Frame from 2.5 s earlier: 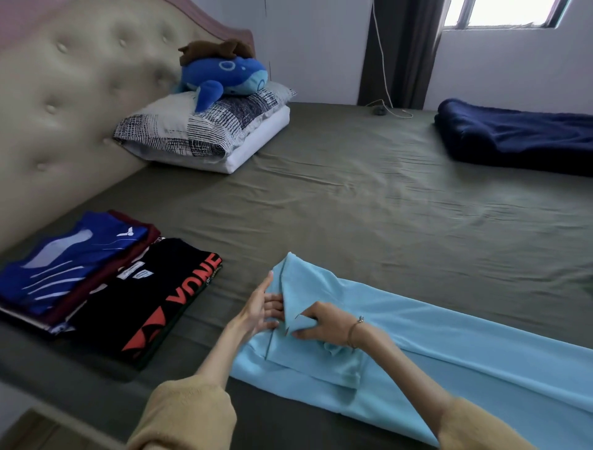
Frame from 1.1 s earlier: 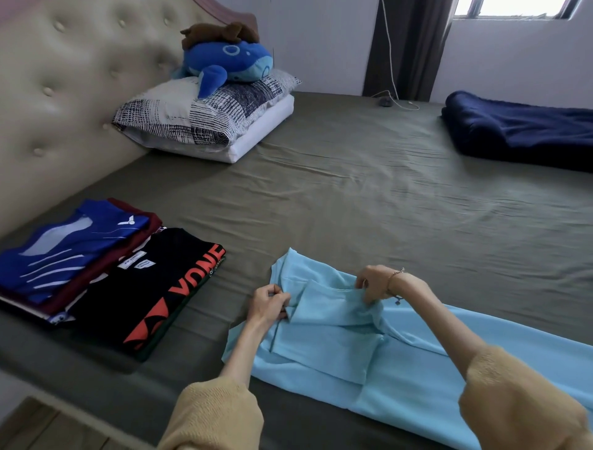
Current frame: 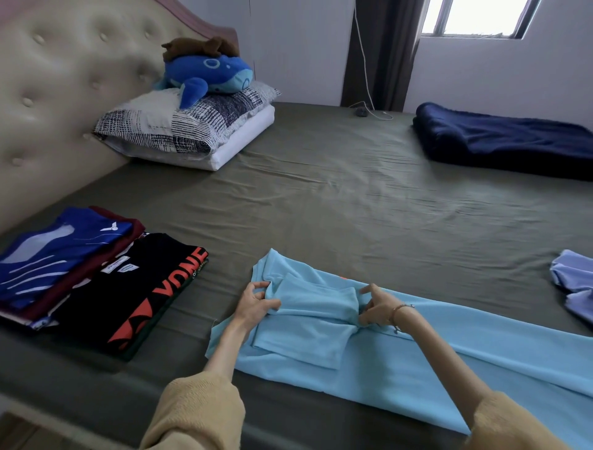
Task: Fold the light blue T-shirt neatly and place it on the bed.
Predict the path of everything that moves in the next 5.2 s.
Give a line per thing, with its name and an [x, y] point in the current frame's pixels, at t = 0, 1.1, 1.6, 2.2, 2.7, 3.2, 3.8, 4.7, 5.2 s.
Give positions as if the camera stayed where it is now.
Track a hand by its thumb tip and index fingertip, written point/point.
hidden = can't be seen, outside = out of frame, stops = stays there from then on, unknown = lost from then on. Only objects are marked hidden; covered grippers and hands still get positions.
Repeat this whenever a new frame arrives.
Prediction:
light blue T-shirt: [398, 353] [385, 354] [368, 347] [332, 343] [320, 335] [327, 331] [371, 346] [395, 366] [375, 366]
left hand: [281, 306]/[273, 286] [462, 348]/[463, 327] [435, 320]/[436, 319] [304, 274]/[319, 286] [276, 285]/[271, 293] [286, 304]/[294, 292] [357, 335]/[365, 317] [364, 309]/[381, 321] [344, 317]/[341, 326]
right hand: [358, 320]/[360, 293] outside [532, 341]/[528, 342] [307, 294]/[311, 293] [301, 296]/[303, 274] [393, 313]/[416, 309] [446, 325]/[452, 332] [395, 316]/[406, 308] [360, 319]/[363, 306]

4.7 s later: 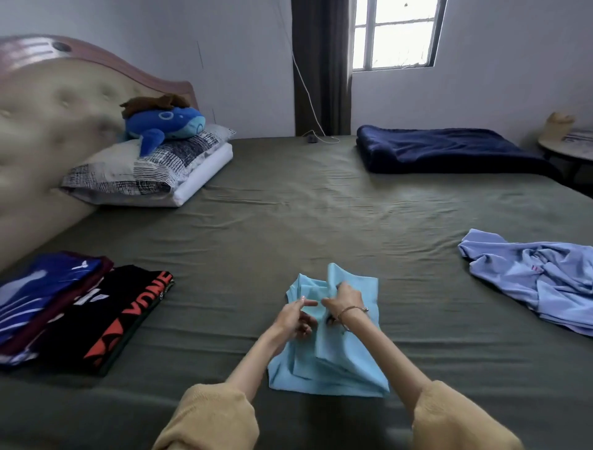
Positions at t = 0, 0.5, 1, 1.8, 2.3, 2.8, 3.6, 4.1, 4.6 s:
light blue T-shirt: [331, 339] [315, 342] [318, 338] [324, 267] [333, 318] [334, 318] [336, 326] [335, 309] [335, 314]
left hand: [302, 297]/[318, 305] [289, 308]/[283, 313] [308, 300]/[302, 312] [298, 282]/[300, 277] [282, 324]/[290, 325] [307, 304]/[295, 315] [307, 268]/[300, 274] [302, 303]/[291, 302] [307, 358]/[309, 338]
right hand: [324, 297]/[336, 290] [298, 305]/[303, 296] [333, 299]/[352, 307] [349, 277]/[351, 272] [380, 343]/[363, 345] [360, 306]/[361, 300] [326, 272]/[325, 264] [296, 350]/[300, 335] [295, 326]/[317, 321]

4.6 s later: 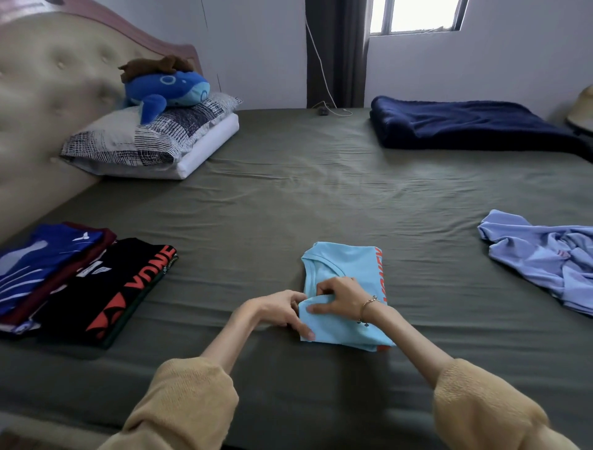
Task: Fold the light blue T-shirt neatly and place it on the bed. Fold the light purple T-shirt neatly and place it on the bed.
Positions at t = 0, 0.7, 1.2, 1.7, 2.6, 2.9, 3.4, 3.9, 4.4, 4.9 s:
light blue T-shirt: [347, 295] [346, 294] [343, 294] [348, 300] [143, 274] [126, 281] [128, 285] [127, 285] [105, 279] [105, 279]
left hand: [316, 339]/[318, 318] [315, 318]/[317, 299] [316, 282]/[314, 293] [325, 273]/[320, 284] [100, 240]/[106, 242] [81, 250]/[84, 254] [77, 254]/[64, 246] [111, 261]/[114, 246] [154, 228]/[157, 221] [383, 266]/[381, 250]
right hand: [304, 306]/[328, 302] [313, 318]/[323, 307] [327, 315]/[330, 269] [358, 271]/[361, 282] [149, 241]/[126, 240] [124, 245]/[109, 247] [131, 258]/[143, 262] [129, 259]/[139, 246] [188, 241]/[194, 219] [426, 283]/[427, 263]

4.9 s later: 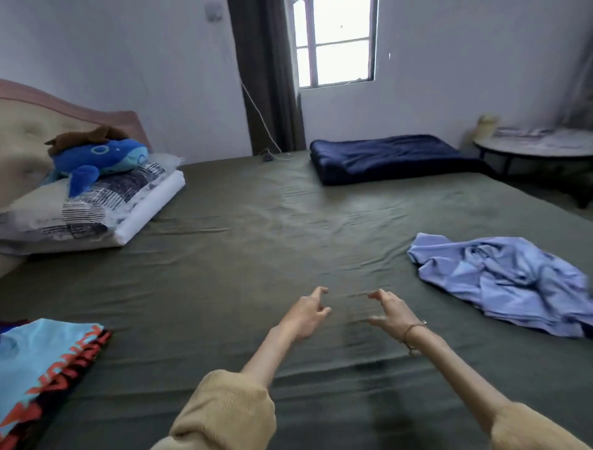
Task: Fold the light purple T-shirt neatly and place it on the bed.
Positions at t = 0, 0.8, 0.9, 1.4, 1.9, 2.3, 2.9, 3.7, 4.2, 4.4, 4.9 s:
light purple T-shirt: [505, 278] [525, 276] [528, 279] [484, 303] [334, 328] [334, 342] [331, 330] [301, 345] [282, 290] [282, 294] [285, 287]
left hand: [328, 309]/[326, 292] [483, 318]/[489, 307] [478, 318]/[481, 310] [381, 312]/[378, 313] [230, 266]/[240, 271] [237, 344]/[247, 333] [315, 374]/[306, 343] [247, 344]/[243, 344] [239, 244]/[226, 235] [240, 299]/[217, 287] [251, 297]/[254, 307]
right hand: [370, 319]/[370, 297] [540, 330]/[527, 317] [540, 322]/[527, 315] [436, 308]/[427, 297] [361, 235]/[359, 230] [332, 323]/[328, 312] [320, 336]/[324, 338] [334, 352]/[336, 349] [318, 243]/[322, 224] [320, 301]/[324, 278] [335, 289]/[333, 279]

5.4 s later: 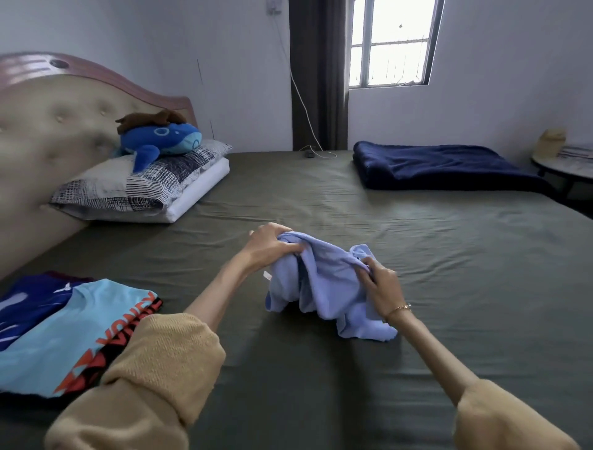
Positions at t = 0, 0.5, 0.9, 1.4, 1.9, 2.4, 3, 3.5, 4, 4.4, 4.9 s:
light purple T-shirt: [326, 283] [306, 284] [305, 295] [301, 291] [300, 300] [307, 303] [309, 303] [303, 313] [302, 318] [292, 315] [290, 262]
left hand: [306, 244]/[293, 251] [232, 227]/[221, 243] [231, 294]/[221, 283] [268, 276]/[262, 291] [235, 298]/[227, 274] [284, 304]/[291, 282] [257, 298]/[242, 304] [216, 320]/[200, 314] [210, 308]/[210, 306] [266, 295]/[259, 308] [218, 216]/[216, 221]
right hand: [355, 264]/[358, 268] [351, 285]/[351, 272] [352, 325]/[354, 314] [374, 298]/[369, 294] [337, 310]/[331, 277] [343, 309]/[335, 301] [347, 316]/[345, 300] [386, 325]/[385, 319] [384, 306]/[389, 307] [352, 264]/[353, 269] [377, 180]/[377, 185]

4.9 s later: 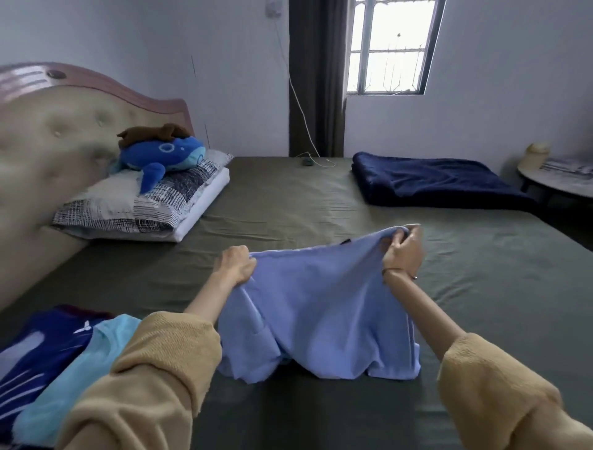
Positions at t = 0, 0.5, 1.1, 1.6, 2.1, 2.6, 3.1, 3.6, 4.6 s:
light purple T-shirt: [320, 306] [326, 220] [341, 185] [346, 127] [352, 236] [370, 299] [409, 348] [413, 360] [376, 323]
left hand: [245, 257]/[241, 259] [219, 157]/[218, 160] [249, 128]/[249, 133] [272, 98]/[273, 108] [278, 263]/[279, 268] [296, 342]/[293, 342] [340, 394]/[337, 382] [357, 400]/[356, 417] [380, 310]/[379, 306]
right hand: [406, 230]/[404, 232] [456, 146]/[461, 148] [425, 104]/[424, 111] [462, 79]/[464, 87] [455, 251]/[475, 264] [502, 351]/[500, 357] outside/[582, 433] [567, 437]/[569, 432] [451, 288]/[463, 278]

